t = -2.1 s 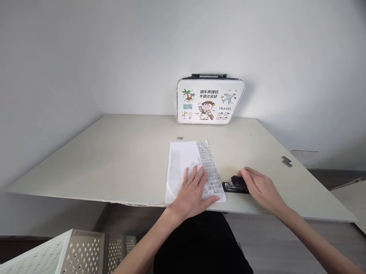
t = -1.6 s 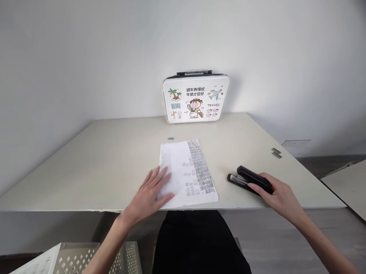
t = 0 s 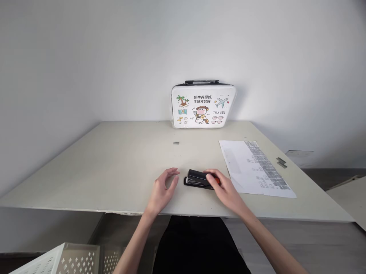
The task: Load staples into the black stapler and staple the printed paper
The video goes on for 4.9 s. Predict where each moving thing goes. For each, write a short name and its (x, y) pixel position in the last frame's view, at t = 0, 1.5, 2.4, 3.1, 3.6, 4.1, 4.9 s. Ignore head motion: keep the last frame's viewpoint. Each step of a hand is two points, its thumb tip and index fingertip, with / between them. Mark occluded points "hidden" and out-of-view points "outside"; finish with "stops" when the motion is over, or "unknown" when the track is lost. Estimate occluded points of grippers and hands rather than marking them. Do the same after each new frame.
black stapler with orange button: (201, 180) (195, 187) (168, 150) (163, 145) stops
strip of staples: hidden (166, 185) (157, 182) (158, 181) (274, 164) (287, 171) (287, 171)
left hand: (177, 176)/(178, 171) (166, 174)/(171, 173) (153, 175)/(155, 169) (150, 173)/(160, 165) (154, 172)/(160, 164) (156, 174)/(160, 167) (156, 174)/(159, 169)
right hand: (208, 176)/(203, 175) (209, 193)/(197, 192) (169, 152)/(171, 148) (164, 183)/(162, 181) (275, 167)/(278, 168) (263, 176)/(262, 174) (246, 187)/(242, 174)

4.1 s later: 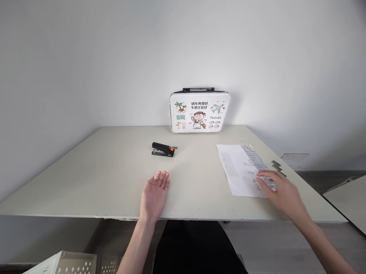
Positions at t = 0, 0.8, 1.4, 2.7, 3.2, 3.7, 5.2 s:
printed paper: (244, 168) (247, 170) (247, 170) (197, 191) (181, 203) (161, 197) (163, 194)
left hand: (156, 178)/(160, 172) (156, 179)/(159, 174) (156, 179)/(159, 174) (193, 198)/(195, 188) (173, 192)/(171, 178) (150, 185)/(149, 173) (167, 149)/(165, 148)
right hand: (260, 180)/(259, 177) (244, 191)/(240, 178) (239, 192)/(240, 178) (239, 205)/(229, 197) (242, 190)/(236, 192) stops

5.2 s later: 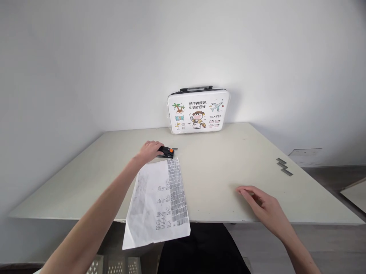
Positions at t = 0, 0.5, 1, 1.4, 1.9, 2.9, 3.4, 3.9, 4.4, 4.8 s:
black stapler with orange button: (163, 152) (200, 165) (228, 187) stops
printed paper: (159, 197) (159, 197) (159, 197) (159, 197) (159, 197) (149, 187) stops
strip of staples: (174, 148) (174, 148) (174, 148) (174, 148) (174, 148) (174, 148) (176, 148) (194, 173) (200, 184) (203, 186)
left hand: (165, 151)/(164, 150) (201, 166)/(200, 160) (229, 193)/(226, 180) (214, 195)/(212, 187) (201, 190)/(200, 186) (172, 175)/(171, 158) (178, 147)/(176, 149) (193, 171)/(196, 173) (202, 185)/(203, 186) (205, 187)/(205, 187)
right hand: (242, 192)/(238, 194) (243, 190)/(238, 191) (249, 183)/(241, 184) (245, 182)/(238, 184) (232, 192)/(235, 182) stops

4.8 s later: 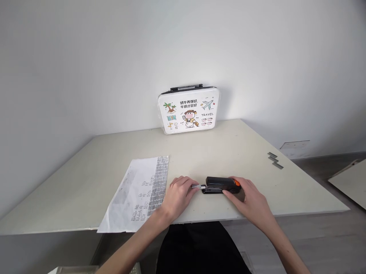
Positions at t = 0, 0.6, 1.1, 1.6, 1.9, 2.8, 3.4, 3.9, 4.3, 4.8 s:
black stapler with orange button: (221, 185) (222, 189) (221, 189) (222, 190) (220, 191) (224, 191) (228, 189) (228, 189) (227, 190) (226, 191)
printed paper: (141, 190) (141, 190) (141, 190) (147, 190) (163, 183) (177, 177) (178, 176) (181, 177) (182, 178) (186, 177)
left hand: (199, 187)/(199, 187) (204, 194)/(203, 191) (196, 194)/(194, 184) (157, 224)/(153, 193) (177, 210)/(171, 186) (205, 201)/(196, 181) (212, 202)/(208, 183) (218, 205)/(212, 185) (213, 204)/(207, 180) (217, 204)/(210, 180)
right hand: (227, 190)/(230, 181) (230, 191)/(228, 183) (228, 192)/(229, 184) (228, 193)/(229, 185) (226, 194)/(227, 186) (230, 195)/(231, 187) (234, 195)/(235, 186) (233, 195)/(233, 186) (230, 176)/(224, 175) (205, 168)/(203, 167)

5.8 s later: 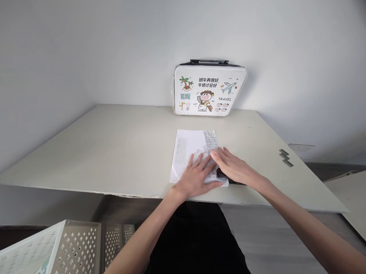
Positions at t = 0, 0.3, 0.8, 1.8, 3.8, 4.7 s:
black stapler with orange button: (233, 177) (233, 177) (238, 175) (238, 177) (232, 146) (188, 149)
printed paper: (198, 156) (197, 157) (197, 156) (170, 156) hidden (248, 155)
left hand: (224, 185)/(221, 160) (224, 186)/(220, 160) (224, 186)/(216, 157) (182, 177)/(185, 158) unknown
right hand: (213, 154)/(210, 151) (212, 157)/(210, 153) (210, 160)/(208, 152) (237, 181)/(237, 177) (231, 152)/(230, 149) (190, 151)/(188, 148)

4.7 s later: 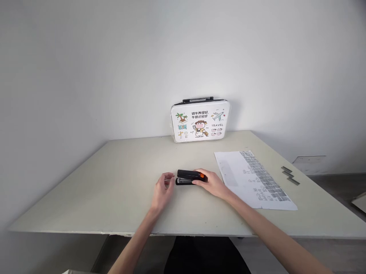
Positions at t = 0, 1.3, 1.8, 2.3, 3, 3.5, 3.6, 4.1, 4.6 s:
black stapler with orange button: (192, 177) (186, 181) (189, 180) (188, 171) (165, 157) stops
strip of staples: hidden hidden (167, 185) hidden hidden hidden (182, 185) (227, 185) (279, 184)
left hand: (173, 177)/(174, 177) (161, 174)/(167, 171) (164, 176)/(167, 173) (175, 183)/(177, 180) (169, 182)/(170, 181) (176, 171)/(180, 176) (180, 171)/(184, 176) (174, 181)/(178, 182) (178, 194)/(179, 195)
right hand: (194, 179)/(192, 175) (198, 181)/(188, 182) (204, 180)/(193, 182) (195, 175)/(192, 169) (168, 162)/(169, 153) (177, 192)/(170, 184) (181, 190)/(175, 185) (249, 173)/(245, 168) (270, 183)/(265, 178)

